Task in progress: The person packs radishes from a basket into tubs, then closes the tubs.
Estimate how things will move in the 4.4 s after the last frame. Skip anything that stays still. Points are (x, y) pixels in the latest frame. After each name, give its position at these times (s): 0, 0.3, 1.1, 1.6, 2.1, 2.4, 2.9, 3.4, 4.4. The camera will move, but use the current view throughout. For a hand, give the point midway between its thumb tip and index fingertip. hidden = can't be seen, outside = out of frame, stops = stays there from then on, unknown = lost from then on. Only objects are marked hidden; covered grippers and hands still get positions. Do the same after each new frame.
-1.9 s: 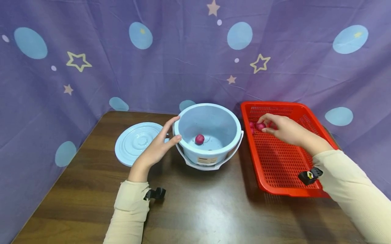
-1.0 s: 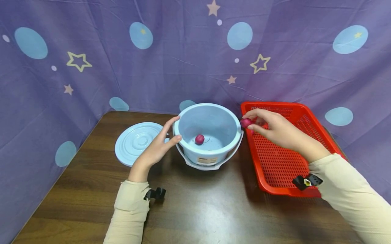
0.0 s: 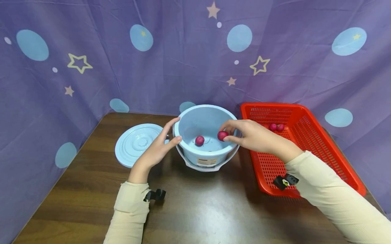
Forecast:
red radish: (223, 136) (223, 137) (203, 141) (191, 143) stops
right hand: (218, 137) (218, 139) (225, 123) (243, 115) (249, 122) (250, 128) (246, 133) (246, 134) (251, 124)

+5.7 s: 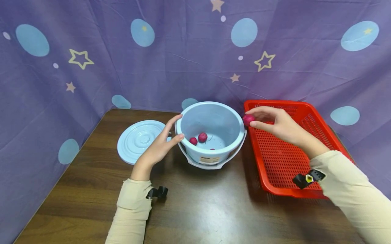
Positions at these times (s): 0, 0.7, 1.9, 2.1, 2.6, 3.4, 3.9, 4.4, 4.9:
red radish: (248, 120) (230, 121) hidden hidden hidden hidden hidden hidden hidden
right hand: (243, 119) (225, 121) (218, 135) (221, 130) (242, 122) (268, 119) (274, 116) (278, 118) (278, 123)

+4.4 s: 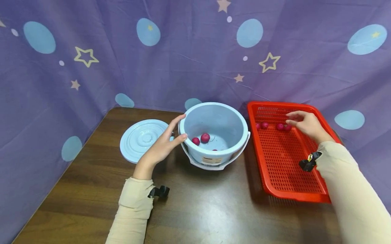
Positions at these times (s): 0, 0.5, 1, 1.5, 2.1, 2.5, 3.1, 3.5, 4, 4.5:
red radish: (287, 127) (287, 127) (288, 127) (288, 128) (292, 125) (293, 121) (282, 120) (268, 119) (251, 120) (236, 128)
right hand: (281, 119) (282, 125) (282, 128) (282, 129) (284, 126) (284, 124) (272, 123) (258, 121) (240, 124) (227, 133)

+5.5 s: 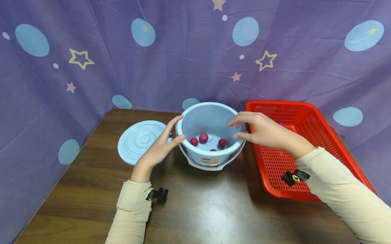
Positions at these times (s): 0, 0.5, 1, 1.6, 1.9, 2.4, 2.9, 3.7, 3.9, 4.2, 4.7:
right hand: (226, 133) (241, 125) (257, 119) (265, 115) (269, 117) (273, 120) (273, 123) (274, 126) (274, 125) (273, 124) (275, 121)

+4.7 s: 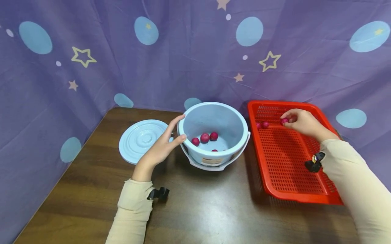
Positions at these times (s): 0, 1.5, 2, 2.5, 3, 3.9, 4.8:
red radish: (285, 121) (267, 118) (251, 122) (239, 127) (224, 141) stops
right hand: (277, 122) (258, 118) (243, 122) (231, 128) (231, 129) (242, 123) (256, 115)

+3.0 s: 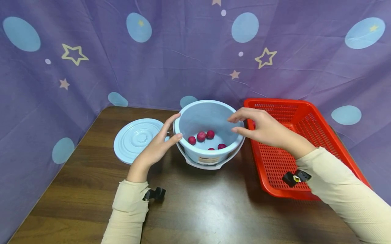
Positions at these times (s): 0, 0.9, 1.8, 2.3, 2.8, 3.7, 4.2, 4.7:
red radish: (261, 122) (261, 122) (261, 122) (261, 122) (261, 122) (261, 122) (263, 121) (266, 116)
right hand: (227, 128) (237, 121) (252, 113) (257, 113) (258, 114) (256, 121) (256, 120) (262, 114)

